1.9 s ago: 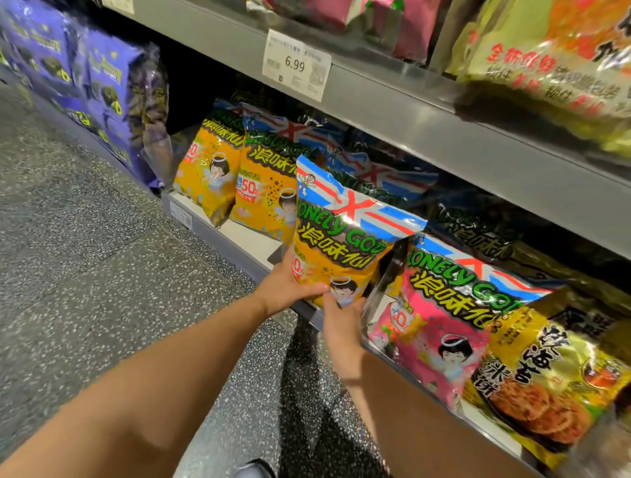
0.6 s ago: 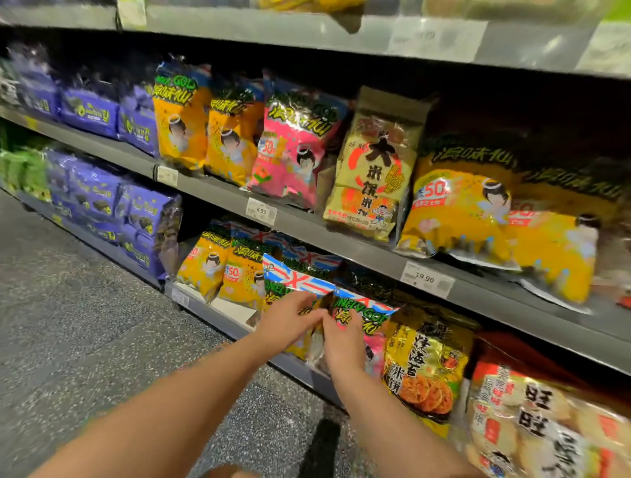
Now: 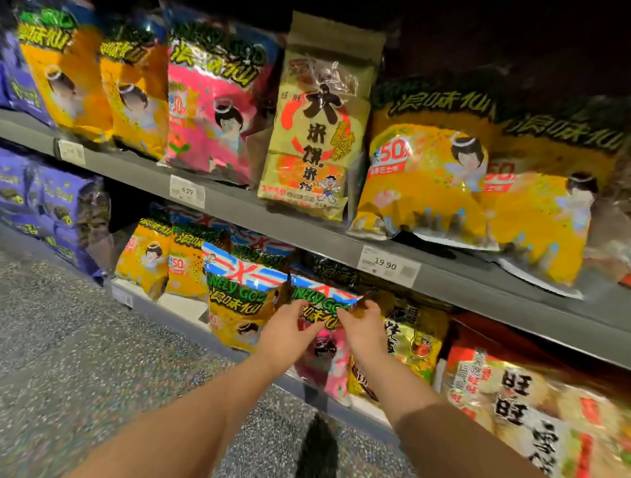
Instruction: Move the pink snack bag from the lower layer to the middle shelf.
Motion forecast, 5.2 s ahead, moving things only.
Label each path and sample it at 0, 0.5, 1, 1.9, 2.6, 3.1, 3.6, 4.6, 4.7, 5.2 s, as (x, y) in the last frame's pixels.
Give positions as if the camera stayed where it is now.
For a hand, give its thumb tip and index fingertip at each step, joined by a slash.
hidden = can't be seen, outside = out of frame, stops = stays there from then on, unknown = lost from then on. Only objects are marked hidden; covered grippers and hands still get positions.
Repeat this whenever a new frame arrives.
pink Lonely God snack bag: (323, 337) (322, 334) (327, 338) (255, 297) (206, 218) (195, 220) (176, 223) (425, 33) (458, 14) outside
gold rice cracker pack: (320, 118) (320, 118) (320, 118) (320, 118) (312, 121) (289, 110) (292, 112) outside outside outside
left hand: (322, 318)/(307, 296) (329, 329)/(295, 290) (336, 331)/(303, 296) (248, 278)/(200, 242) (191, 195)/(148, 186) (179, 194)/(137, 192) (149, 192)/(96, 185) outside outside outside
right hand: (336, 307)/(365, 301) (316, 320)/(351, 311) (321, 318)/(342, 319) (285, 253)/(279, 280) (280, 181)/(351, 178) (312, 162)/(318, 170) (332, 163)/(330, 183) unknown

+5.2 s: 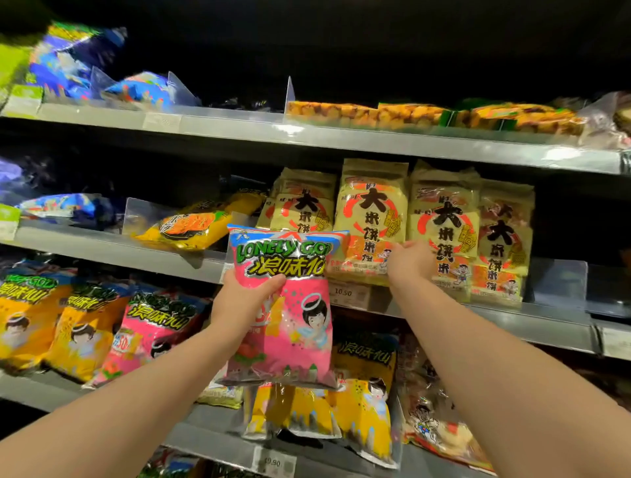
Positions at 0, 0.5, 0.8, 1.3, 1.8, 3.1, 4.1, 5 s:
pink Lonely God snack bag: (283, 306) (287, 301) (285, 301) (277, 301) (269, 306) (236, 324) (153, 392) (151, 390)
left hand: (282, 275)/(254, 270) (286, 264)/(257, 266) (284, 265)/(251, 261) (276, 266)/(245, 263) (267, 273)/(236, 269) (237, 293)/(204, 289) (156, 370)/(115, 355) (150, 375)/(118, 354)
right hand: (403, 244)/(403, 246) (366, 270)/(379, 262) (372, 253)/(376, 255) (348, 266)/(346, 245) (340, 267)/(341, 253) (337, 277)/(352, 249) (197, 383)/(236, 359) (221, 398)/(251, 377)

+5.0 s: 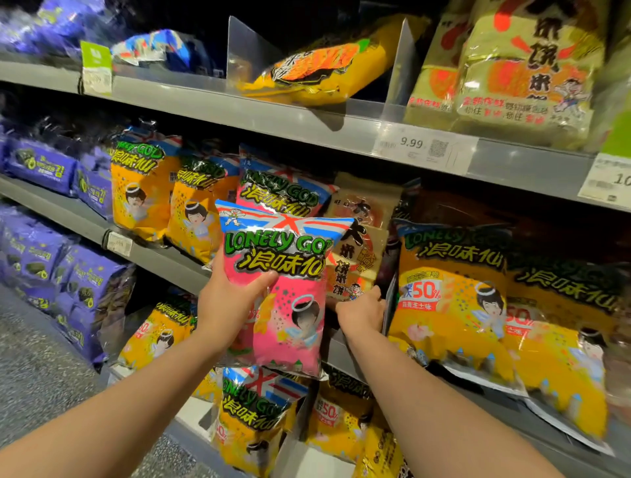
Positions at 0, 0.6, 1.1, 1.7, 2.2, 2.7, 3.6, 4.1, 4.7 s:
pink Lonely God snack bag: (277, 288) (271, 288) (244, 293) (328, 270) (354, 266) stops
gold rice cracker pack: (353, 251) (357, 245) (359, 240) (457, 282) (482, 285) (482, 282) (479, 280) (478, 276) (474, 275)
left hand: (276, 271)/(237, 240) (272, 271)/(233, 241) (249, 272)/(206, 244) (329, 244)/(277, 226) (348, 225)/(310, 210) (314, 208)/(316, 209) (326, 313)/(338, 271) (379, 328)/(348, 271) (370, 330)/(313, 270)
right hand: (347, 307)/(380, 289) (349, 303)/(362, 295) (343, 298)/(358, 294) (463, 353)/(472, 352) (471, 356)/(490, 357) (467, 356)/(495, 367) (456, 349)/(485, 371) (457, 348)/(475, 357) (452, 342)/(469, 345)

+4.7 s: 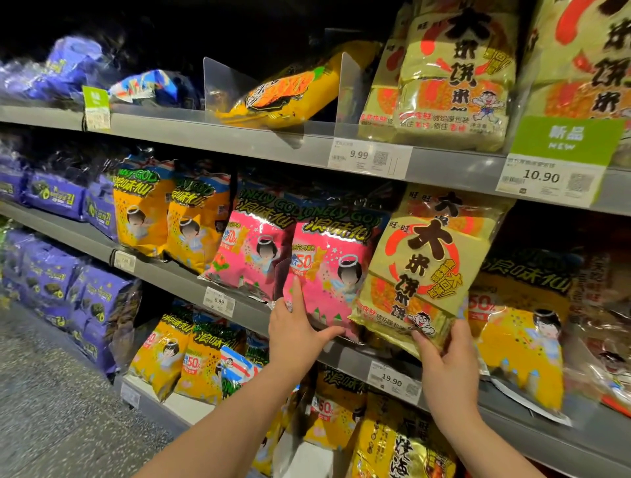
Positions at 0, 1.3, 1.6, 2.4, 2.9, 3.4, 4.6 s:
pink Lonely God snack bag: (328, 264) (336, 259) (332, 256) stops
gold rice cracker pack: (428, 266) (434, 259) (433, 259) (430, 266) (428, 308) (597, 304) outside
left hand: (346, 324)/(292, 272) (344, 311)/(294, 265) (355, 308)/(334, 252) (345, 296)/(339, 255) (340, 359)/(369, 309) (521, 447)/(494, 338) outside
right hand: (413, 328)/(427, 329) (423, 318)/(436, 322) (424, 317)/(440, 323) (422, 326)/(435, 320) (437, 399)/(449, 371) (628, 433)/outside outside

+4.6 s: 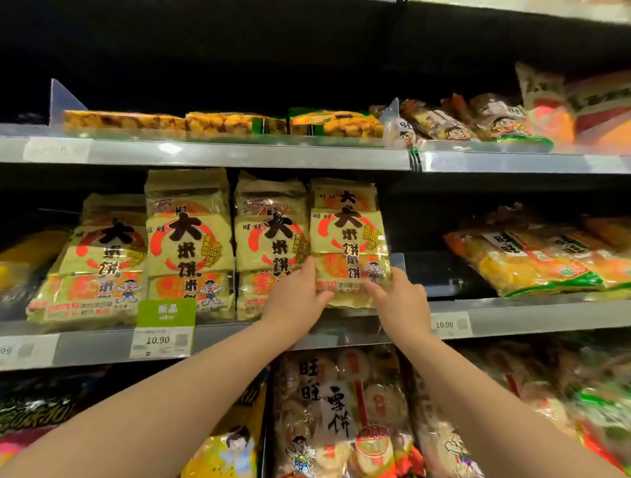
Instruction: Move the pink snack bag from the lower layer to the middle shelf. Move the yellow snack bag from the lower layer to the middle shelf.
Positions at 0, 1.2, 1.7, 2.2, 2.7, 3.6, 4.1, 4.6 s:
yellow Lonely God snack bag: outside outside outside (101, 466) (107, 463) outside outside outside
left hand: (334, 284)/(313, 250) (229, 338)/(232, 318) (99, 467)/(100, 444) outside outside outside outside outside
right hand: (362, 277)/(376, 278) (296, 379)/(291, 357) outside/(200, 445) outside/(182, 460) (150, 477)/(178, 454) outside outside outside

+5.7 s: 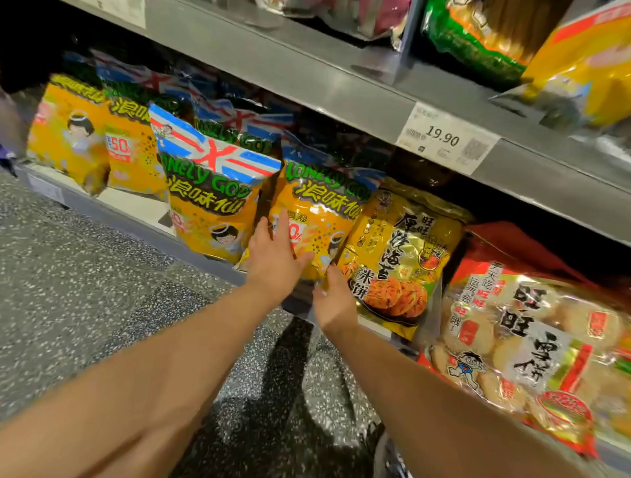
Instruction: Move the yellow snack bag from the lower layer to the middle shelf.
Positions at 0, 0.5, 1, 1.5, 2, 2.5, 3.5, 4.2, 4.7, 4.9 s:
yellow Lonely God snack bag: (315, 215) (309, 229) (315, 229) (304, 226) (300, 227) (305, 234) (331, 226) (347, 249) (415, 358) (415, 358)
yellow seaweed rice cracker bag: (396, 254) (396, 254) (397, 249) (391, 251) (387, 241) (411, 259) (440, 265) (439, 282) (468, 363) (532, 348)
left hand: (311, 250)/(279, 206) (315, 275)/(311, 231) (348, 276)/(344, 256) (337, 285)/(327, 253) (340, 289)/(332, 259) (337, 305)/(327, 273) (322, 277)/(291, 234) (356, 311)/(331, 251) (454, 410)/(384, 290) (553, 446)/(441, 243)
right hand: (316, 285)/(323, 261) (364, 300)/(387, 277) (383, 298)/(419, 302) (379, 305)/(407, 302) (360, 294)/(393, 281) (403, 319)/(429, 300) (419, 330)/(450, 311) (436, 347)/(476, 319) outside/(557, 423) outside/(610, 408)

